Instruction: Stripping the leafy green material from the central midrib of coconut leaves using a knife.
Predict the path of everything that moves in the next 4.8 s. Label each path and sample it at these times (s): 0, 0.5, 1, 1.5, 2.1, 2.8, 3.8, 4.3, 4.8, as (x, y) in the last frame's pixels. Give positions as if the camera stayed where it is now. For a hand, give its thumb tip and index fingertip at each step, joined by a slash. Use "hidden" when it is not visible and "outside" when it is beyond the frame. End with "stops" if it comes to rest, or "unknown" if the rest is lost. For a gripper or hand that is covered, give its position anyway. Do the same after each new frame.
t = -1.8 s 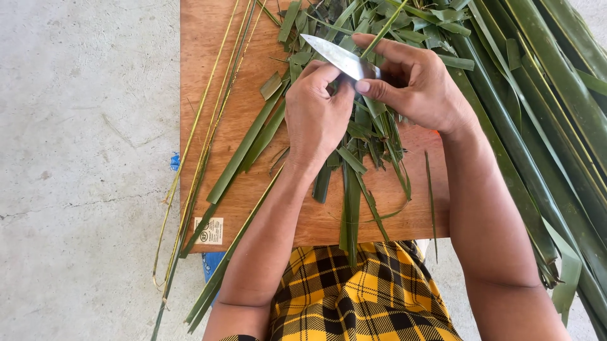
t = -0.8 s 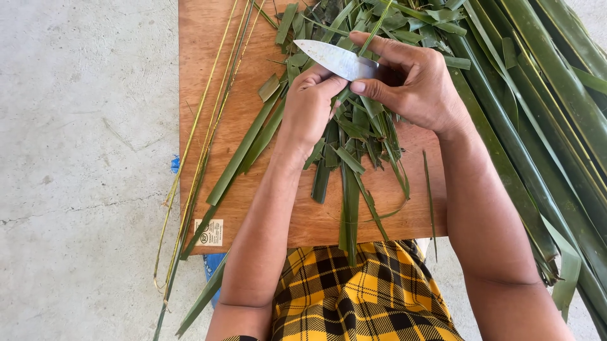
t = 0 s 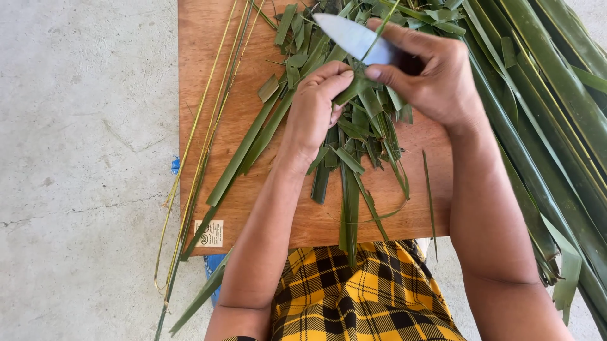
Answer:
orange-handled knife: (384, 52) (453, 62) (376, 77) (376, 67) (378, 69) (378, 67) (407, 44) (386, 20) (438, 17)
left hand: (345, 73)/(355, 86) (346, 74)/(354, 87) (360, 79)/(364, 80) (356, 74)/(362, 76) (352, 68)/(358, 63) (355, 71)/(364, 71) (369, 26)/(380, 27) (367, 25)/(371, 21) (381, 37)/(385, 45)
right hand: (366, 76)/(374, 23) (432, 18)/(433, 9) (369, 98)/(376, 79) (364, 93)/(367, 35) (368, 94)/(365, 40) (364, 90)/(363, 42) (379, 15)/(391, 19) (379, 36)/(373, 7) outside

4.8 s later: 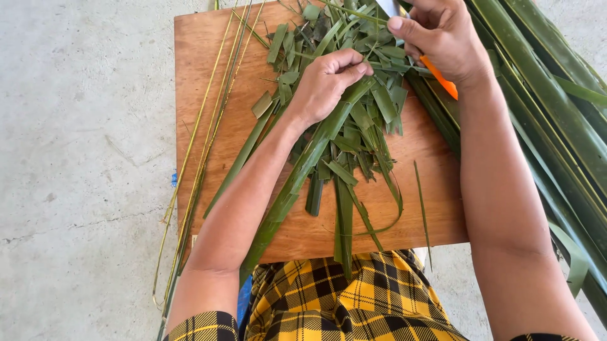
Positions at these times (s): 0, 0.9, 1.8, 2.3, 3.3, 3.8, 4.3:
orange-handled knife: (414, 49) (429, 44) (397, 44) (389, 44) (445, 9) (397, 31) (434, 17)
coconut leaflet with midrib: (340, 112) (344, 114) (337, 123) (328, 120) (331, 121) (331, 121) (326, 128)
left hand: (365, 66)/(370, 74) (372, 74)/(380, 80) (374, 23)/(384, 20) (364, 31)/(381, 2) (371, 43)/(379, 49) (370, 33)/(376, 40) (371, 36)/(378, 39)
right hand: (390, 27)/(389, 14) (415, 17)/outside (386, 35)/(371, 6) (377, 51)/(368, 27) outside (383, 30)/outside outside

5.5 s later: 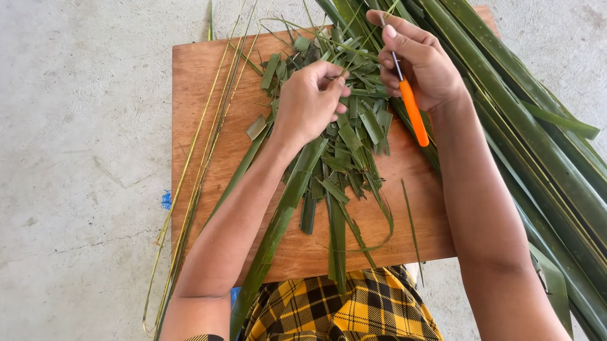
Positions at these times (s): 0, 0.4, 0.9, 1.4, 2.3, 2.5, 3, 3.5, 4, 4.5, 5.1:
orange-handled knife: (398, 70) (379, 78) (358, 69) (413, 58) (418, 58) (385, 75) (458, 47) (388, 81) (379, 83) (363, 88) (396, 69)
coconut leaflet with midrib: (315, 150) (300, 148) (298, 149) (298, 150) (297, 149) (294, 150) (348, 156) (331, 136) (312, 132) (312, 134) (319, 131)
left hand: (343, 78)/(345, 75) (341, 63)/(351, 67) (335, 71)/(343, 69) (348, 80)/(354, 81) (342, 72)/(350, 75) (340, 70)/(348, 73) (362, 132)/(366, 122) (346, 84)/(336, 67) (328, 64)/(338, 67) (327, 53)/(339, 69) (331, 60)/(342, 72)
right hand: (387, 30)/(371, 16) (374, 52)/(343, 47) (339, 83)/(339, 42) (391, 28)/outside (414, 6)/(405, 1) (385, 30)/(347, 38) outside/(464, 17) (378, 42)/(348, 43) (372, 43)/(355, 57) (351, 59)/(336, 58) (395, 18)/(389, 32)

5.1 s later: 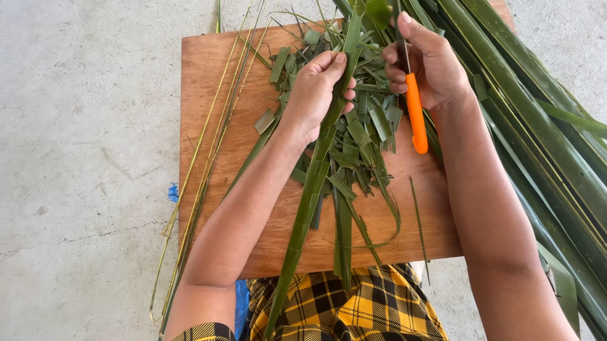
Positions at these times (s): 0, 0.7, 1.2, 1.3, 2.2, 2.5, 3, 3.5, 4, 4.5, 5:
orange-handled knife: (408, 66) (377, 80) (389, 72) (396, 67) (411, 68) (388, 84) (400, 70) (378, 76) (396, 74) (385, 75) (361, 56)
coconut leaflet with midrib: (327, 128) (331, 124) (318, 122) (320, 122) (318, 119) (336, 127) (332, 123) (329, 121) (319, 127) (323, 127) (322, 135)
left hand: (342, 56)/(353, 68) (342, 46)/(356, 57) (332, 41)/(344, 58) (334, 43)/(346, 59) (331, 49)/(338, 54) (359, 66)/(362, 68) (352, 62)/(360, 69) (347, 49)/(351, 63) (356, 56)/(361, 73) (351, 55)/(355, 74) (347, 54)/(356, 60)
right hand: (409, 13)/(402, 28) (369, 41)/(351, 19) (374, 38)/(367, 17) (386, 28)/(377, 8) (406, 21)/(407, 12) (372, 44)/(350, 43) (399, 27)/(366, 22) (368, 51)/(354, 25) (398, 50)/(357, 47) (377, 59)/(355, 41) (351, 66)/(360, 22)

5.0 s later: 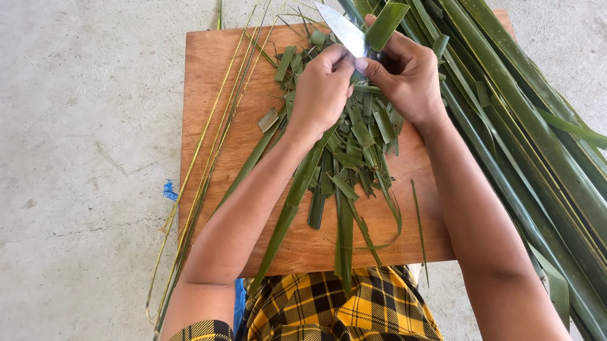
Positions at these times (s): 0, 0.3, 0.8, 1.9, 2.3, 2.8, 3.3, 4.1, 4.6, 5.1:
orange-handled knife: (368, 57) (368, 54) (377, 49) (375, 55) (386, 47) (442, 58) (383, 56) (428, 66) (420, 69) (426, 56)
left hand: (354, 54)/(362, 60) (353, 52)/(362, 55) (357, 54)/(361, 62) (352, 54)/(359, 65) (354, 57)/(353, 74) (351, 54)/(351, 75) (357, 50)/(368, 69) (350, 51)/(356, 76) (359, 63)/(367, 72) (370, 58)/(365, 85)
right hand: (358, 66)/(368, 23) (352, 66)/(392, 1) (362, 62)/(388, 5) (362, 65)/(392, 0) (372, 50)/(383, 12) (456, 2)/outside (370, 64)/outside (424, 21)/outside (416, 32)/(397, 12) (411, 17)/(419, 4)

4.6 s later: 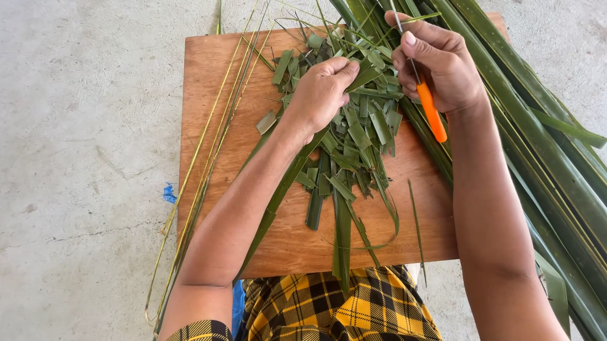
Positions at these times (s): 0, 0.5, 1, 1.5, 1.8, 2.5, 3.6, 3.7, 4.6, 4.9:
orange-handled knife: (414, 70) (421, 58) (402, 77) (423, 69) (418, 71) (377, 75) (387, 72) (386, 72) (369, 81) (365, 72)
coconut leaflet with midrib: (319, 135) (327, 142) (318, 131) (357, 95) (336, 123) (323, 130) (320, 110) (325, 112) (327, 122) (327, 122)
left hand: (355, 65)/(364, 74) (365, 60)/(362, 87) (336, 41)/(341, 60) (371, 79)/(373, 89) (352, 62)/(358, 72) (347, 53)/(354, 73) (340, 52)/(338, 74) (340, 52)/(344, 75) (342, 45)/(349, 63) (340, 52)/(347, 63)
right hand: (410, 35)/(391, 16) (405, 20)/(413, 8) (406, 31)/(371, 26) (434, 11)/(396, 16) (432, 11)/(396, 19) (373, 60)/(361, 35) (370, 59)/(362, 51) (369, 61)/(363, 43) (361, 58)/(347, 32) (354, 66)/(350, 27)

